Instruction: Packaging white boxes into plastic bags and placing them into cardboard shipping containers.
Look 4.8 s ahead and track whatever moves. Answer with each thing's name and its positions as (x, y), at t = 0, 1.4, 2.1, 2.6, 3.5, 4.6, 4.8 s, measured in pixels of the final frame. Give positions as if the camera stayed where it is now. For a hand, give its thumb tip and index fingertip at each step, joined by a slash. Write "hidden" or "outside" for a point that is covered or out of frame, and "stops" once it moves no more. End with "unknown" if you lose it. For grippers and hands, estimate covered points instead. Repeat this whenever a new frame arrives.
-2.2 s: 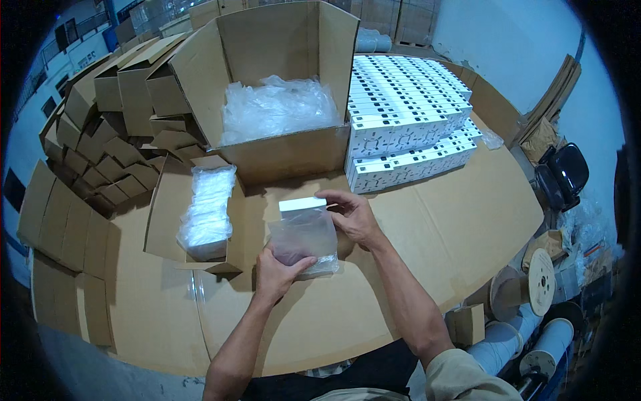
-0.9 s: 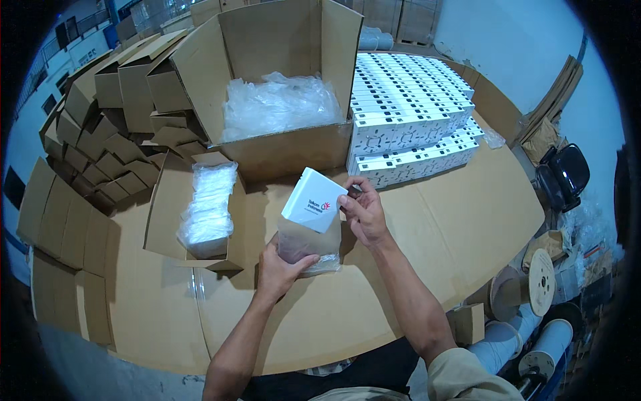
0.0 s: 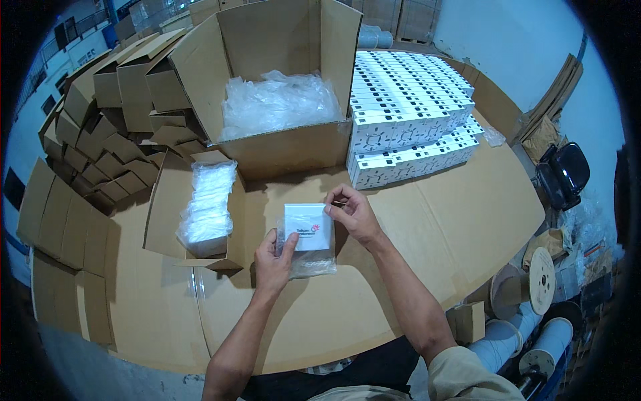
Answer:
small white box with red logo: (307, 227) (305, 246) (301, 224) (303, 235) (302, 234) (309, 233) (304, 235)
clear plastic bag: (307, 247) (305, 245) (298, 221) (302, 233) (299, 230) (308, 232) (304, 235)
left hand: (294, 234)/(295, 232) (274, 223)/(290, 222) (297, 228)/(283, 209) (289, 228)/(291, 223) (280, 222)/(270, 216) (302, 241)/(303, 233) (295, 237)/(292, 225)
right hand: (325, 208)/(326, 197) (316, 213)/(308, 214) (317, 214)/(311, 196) (318, 228)/(312, 220) (323, 226)/(313, 212) (317, 230)/(311, 218) (318, 232)/(311, 221)

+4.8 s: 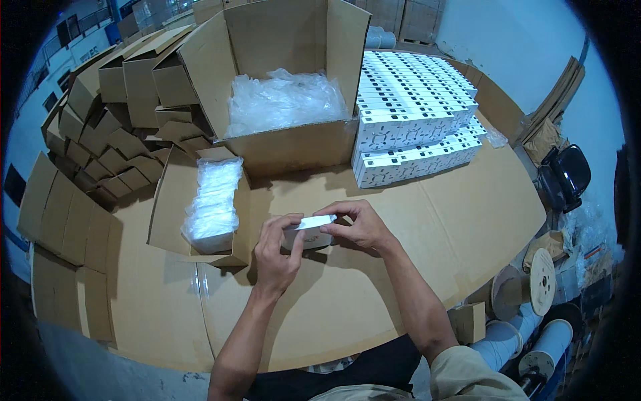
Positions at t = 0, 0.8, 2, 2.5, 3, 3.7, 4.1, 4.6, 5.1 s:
small white box with red logo: (311, 233) (310, 235) (201, 239) (201, 244) (208, 251) stops
clear plastic bag: (311, 233) (309, 235) (200, 239) (200, 243) (207, 250) stops
left hand: (302, 234)/(298, 222) (303, 242)/(292, 226) (297, 327)/(283, 301) (298, 327)/(284, 301) (300, 327)/(285, 300) (304, 300)/(288, 271) (296, 227)/(290, 206) (284, 214)/(281, 195) (283, 213)/(280, 195)
right hand: (324, 229)/(317, 218) (328, 229)/(323, 216) (241, 244)/(225, 232) (238, 247)/(219, 237) (243, 262)/(228, 250) (276, 246)/(261, 221) (406, 155)/(408, 125) (471, 120)/(470, 102) (474, 122)/(471, 110)

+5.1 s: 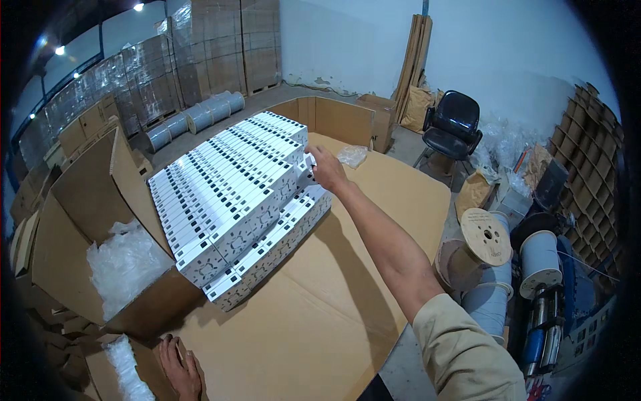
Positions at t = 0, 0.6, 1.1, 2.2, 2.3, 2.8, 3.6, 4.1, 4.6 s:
small white box with red logo: (306, 163) (318, 179) (256, 290) (189, 339) (191, 340) (192, 342) (183, 350) stops
left hand: (187, 356)/(176, 342) (190, 356)/(178, 341) (193, 358)/(186, 346) (188, 353)/(174, 342) (190, 355)/(176, 344) (194, 357)/(176, 343) (110, 287)/(107, 282) (123, 222)/(122, 215) (120, 218)/(120, 214)
right hand: (316, 164)/(307, 154) (330, 184)/(327, 171) (276, 291)/(269, 274) (210, 339)/(203, 321) (212, 340)/(204, 321) (215, 341)/(204, 323) (228, 329)/(218, 319) stops

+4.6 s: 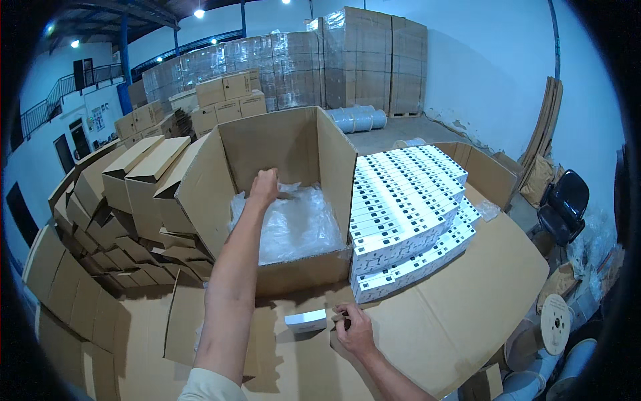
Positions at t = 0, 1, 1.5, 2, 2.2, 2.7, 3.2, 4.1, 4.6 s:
clear plastic bag: (282, 190) (326, 348) (324, 356) (314, 352) (311, 357) (314, 351) (312, 352) (299, 357) (302, 353)
left hand: (275, 184)/(276, 180) (308, 361)/(301, 343) (309, 365)/(303, 344) (301, 355)/(300, 343) (308, 359)/(303, 345) (295, 352)/(283, 342) (305, 357)/(297, 342) (269, 348)/(274, 345) (273, 348)/(278, 347)
right hand: (342, 320)/(340, 310) (346, 318)/(338, 318) (331, 359)/(321, 342) (326, 351)/(326, 350) (323, 352)/(325, 352) (340, 345)/(346, 339) (319, 347)/(315, 343) (325, 364)/(328, 360) (326, 338)/(323, 338)

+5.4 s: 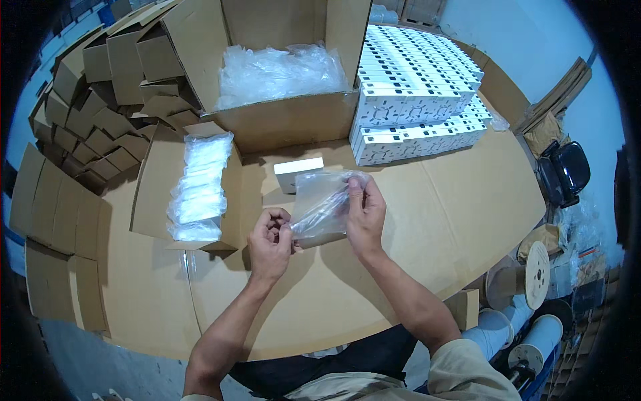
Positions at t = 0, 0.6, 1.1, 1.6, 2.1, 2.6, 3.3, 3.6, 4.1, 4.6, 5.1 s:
clear plastic bag: (322, 208) (293, 227) (299, 227) (296, 224) (297, 229) (305, 233) (307, 232) (307, 232) (306, 236) (306, 241) (302, 235)
left hand: (287, 226)/(285, 215) (269, 208)/(276, 218) (263, 212)/(268, 210) (264, 211)/(264, 205) (280, 210)/(272, 201) (306, 225)/(281, 204) (309, 231)/(278, 205) (308, 233)/(279, 206) (305, 231)/(282, 206) (312, 236)/(291, 209) (315, 241)/(295, 211)
right hand: (351, 180)/(340, 182) (317, 202)/(317, 204) (327, 194)/(324, 193) (318, 198)/(317, 206) (318, 202)/(321, 212) (317, 198)/(317, 200) (321, 207)/(322, 192) (320, 208)/(320, 193) (314, 218)/(316, 210) (308, 229)/(306, 219) (294, 221)/(291, 214)

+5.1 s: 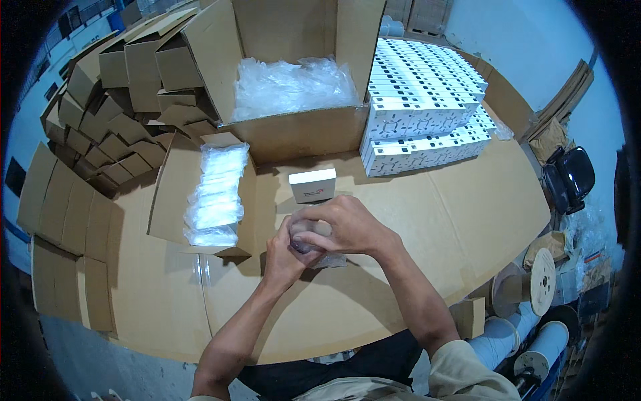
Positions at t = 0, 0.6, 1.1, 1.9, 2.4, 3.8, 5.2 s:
small white box with red logo: (312, 185) (312, 185) (312, 187) (321, 164) (320, 184) (307, 207) (311, 209)
clear plastic bag: (314, 243) (312, 230) (310, 232) (311, 233) (312, 233) (308, 232) (309, 206)
left hand: (326, 248)/(307, 219) (322, 244)/(299, 219) (322, 241)/(297, 215) (320, 241)/(299, 216) (320, 239)/(299, 216) (292, 215)/(294, 211) (274, 195)/(292, 192)
right hand: (307, 229)/(304, 222) (348, 182)/(343, 166) (335, 190)/(328, 175) (350, 174)/(356, 165) (347, 183)/(354, 173) (323, 212)/(324, 218) (332, 188)/(322, 186)

